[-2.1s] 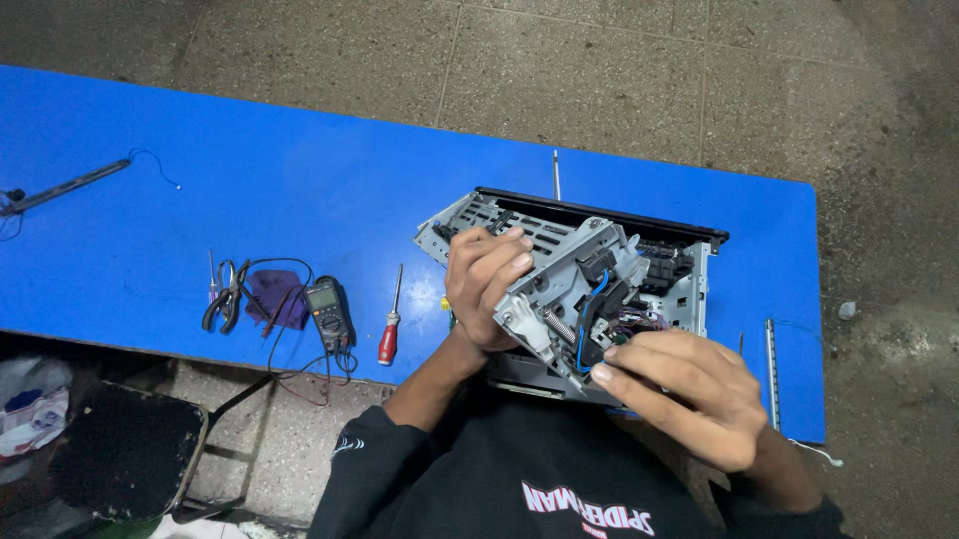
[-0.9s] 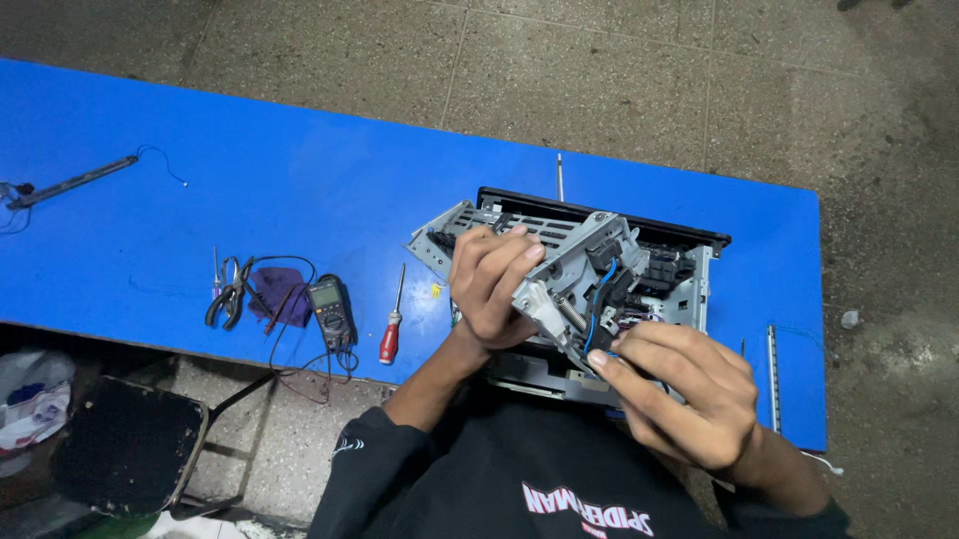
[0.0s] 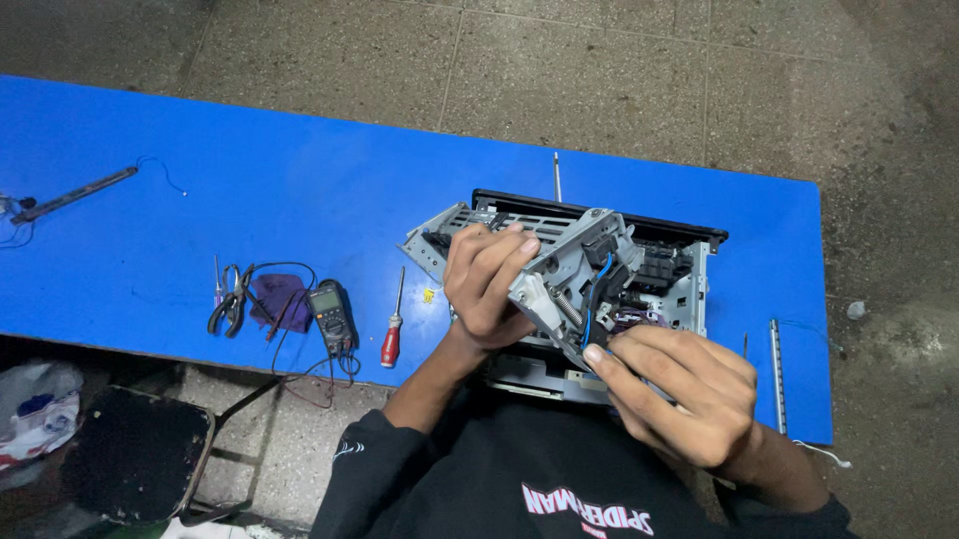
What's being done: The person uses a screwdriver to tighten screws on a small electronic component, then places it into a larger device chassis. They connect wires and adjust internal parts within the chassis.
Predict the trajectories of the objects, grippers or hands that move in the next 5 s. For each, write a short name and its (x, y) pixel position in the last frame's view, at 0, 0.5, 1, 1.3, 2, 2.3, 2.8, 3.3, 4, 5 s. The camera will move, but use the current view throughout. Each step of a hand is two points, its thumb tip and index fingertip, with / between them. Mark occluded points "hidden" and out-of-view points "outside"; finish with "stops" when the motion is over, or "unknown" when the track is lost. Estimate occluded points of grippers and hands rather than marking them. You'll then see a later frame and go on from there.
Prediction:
metal-framed fuser assembly with black rollers: (536, 280) (531, 279) (531, 279) (531, 280) (530, 279) (536, 272) (597, 259) (630, 281) (611, 278) (620, 272)
left hand: (563, 288)/(532, 238) (555, 283)/(529, 243) (551, 282)/(525, 244) (554, 286)/(527, 244) (551, 284)/(521, 243) (564, 287)/(537, 230) (647, 288)/(729, 221) (659, 316)/(725, 260) (646, 320)/(700, 264) (505, 298)/(539, 247)
right hand: (611, 370)/(598, 346) (610, 380)/(582, 353) (602, 383)/(576, 354) (585, 358)/(609, 350) (580, 375)/(589, 365) (603, 376)/(614, 354) (754, 360)/(857, 248) (739, 350)/(755, 264) (722, 342)/(734, 262) (722, 336)/(733, 254)

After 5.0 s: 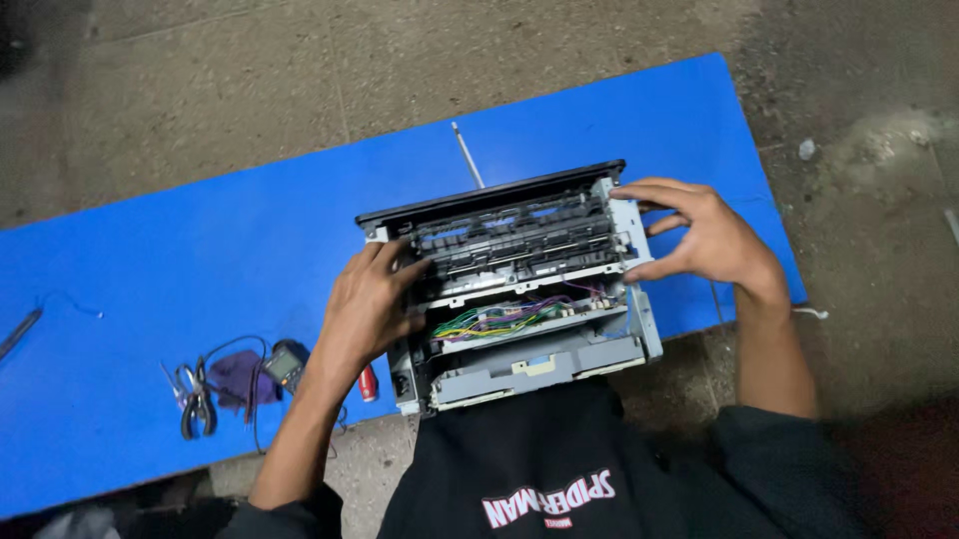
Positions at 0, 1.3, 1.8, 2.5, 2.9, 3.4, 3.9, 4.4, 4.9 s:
metal-framed fuser assembly with black rollers: (512, 255) (508, 260) (517, 252) (506, 257) (505, 255) (505, 254) (498, 253) (482, 261) (475, 269)
left hand: (416, 322)/(427, 260) (417, 323)/(425, 261) (435, 321)/(438, 248) (596, 367)/(558, 305) (584, 356)/(530, 318) (612, 331)/(573, 312) (582, 345)/(572, 305) (361, 305)/(337, 284) (368, 304)/(351, 285)
right hand: (632, 280)/(614, 192) (615, 277)/(606, 203) (611, 287)/(601, 221) (608, 284)/(613, 227) (604, 280)/(610, 226) (596, 279)/(599, 221) (595, 289)/(588, 238) (600, 258)/(596, 230) (592, 265)/(593, 249)

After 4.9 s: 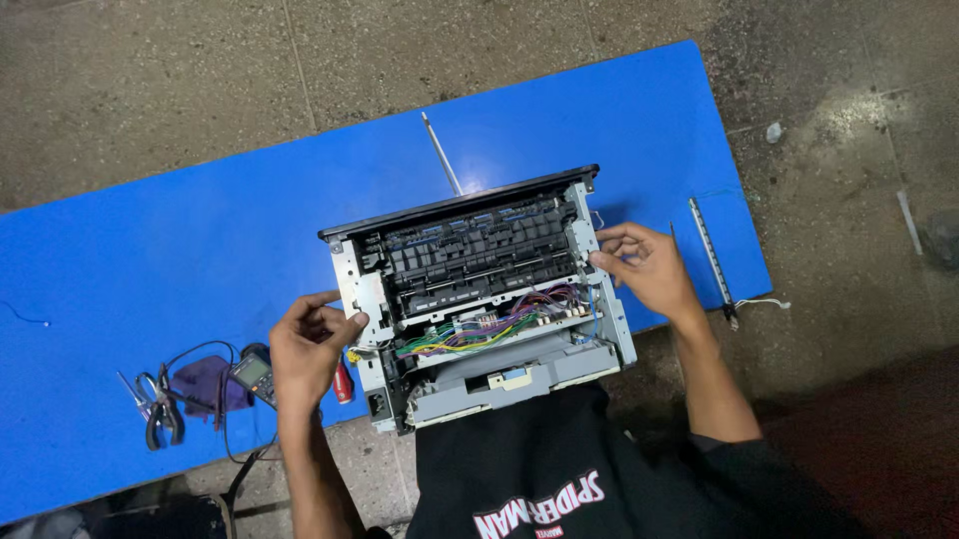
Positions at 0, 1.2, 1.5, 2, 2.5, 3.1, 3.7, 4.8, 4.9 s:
left hand: (364, 314)/(344, 294) (560, 340)/(563, 326) (564, 336)/(562, 323) (570, 322)/(566, 310) (562, 331)/(563, 308) (566, 335)/(583, 302) (574, 326)/(574, 311) (577, 309)/(566, 307) (582, 306)/(575, 302)
right hand: (594, 259)/(595, 242) (587, 352)/(588, 329) (576, 338)/(587, 322) (578, 323)/(591, 308) (571, 323)/(588, 296) (570, 341)/(591, 294) (575, 339)/(601, 301) (574, 335)/(594, 297) (576, 335)/(594, 296)

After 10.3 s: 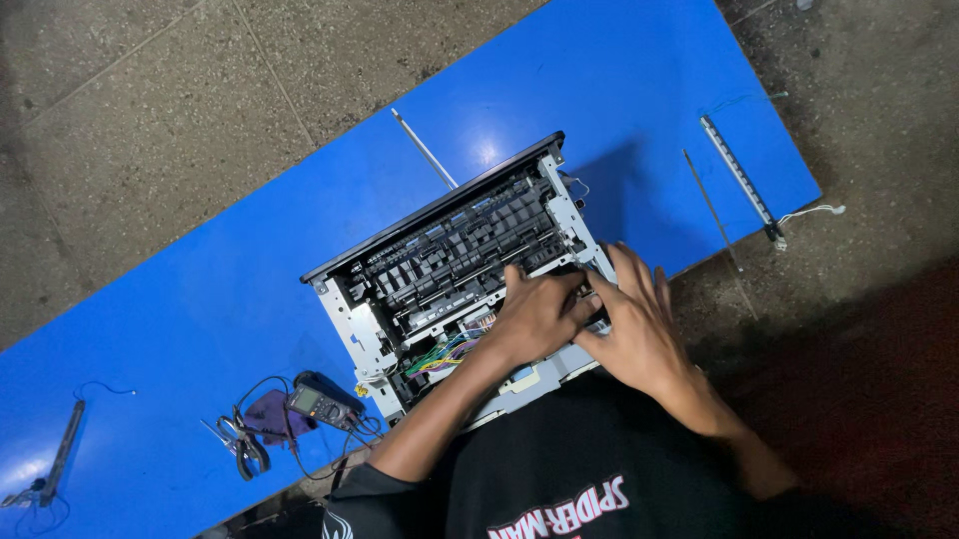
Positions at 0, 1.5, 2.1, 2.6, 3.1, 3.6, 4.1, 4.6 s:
left hand: (595, 303)/(588, 294) (604, 309)/(595, 297) (598, 308)/(590, 300) (604, 309)/(588, 290) (598, 311)/(588, 301) (605, 312)/(592, 289) stops
right hand: (573, 331)/(592, 268) (577, 335)/(599, 270) (593, 328)/(595, 266) (590, 330)/(598, 274) (591, 325)/(596, 264) (595, 320)/(596, 265) (594, 335)/(605, 279) (597, 333)/(603, 278)

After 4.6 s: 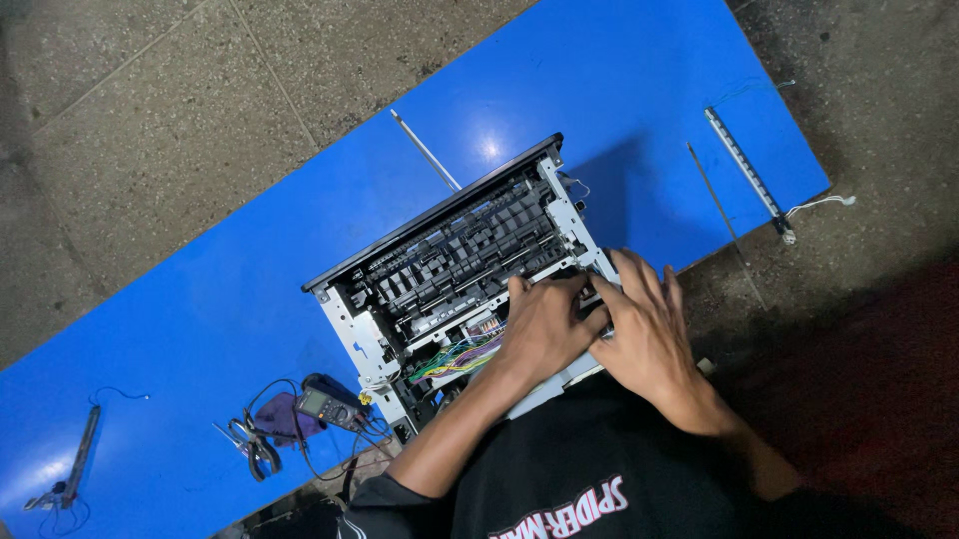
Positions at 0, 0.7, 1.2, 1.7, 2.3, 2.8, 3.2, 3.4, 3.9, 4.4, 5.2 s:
left hand: (605, 313)/(589, 302) (609, 312)/(589, 291) (599, 316)/(581, 275) (540, 313)/(537, 277) (529, 285)/(521, 267) (519, 294)/(509, 287) (527, 309)/(522, 277) (524, 300)/(517, 287) (530, 305)/(527, 290) (546, 331)/(543, 302) (548, 327)/(546, 297)
right hand: (597, 332)/(602, 276) (595, 332)/(594, 273) (584, 325)/(601, 273) (613, 283)/(621, 263) (611, 306)/(589, 316) (605, 327)/(605, 318) (590, 303)/(582, 294) (580, 318)/(568, 309) (566, 294)/(572, 293) (566, 283)/(550, 287) (565, 279)/(565, 281)

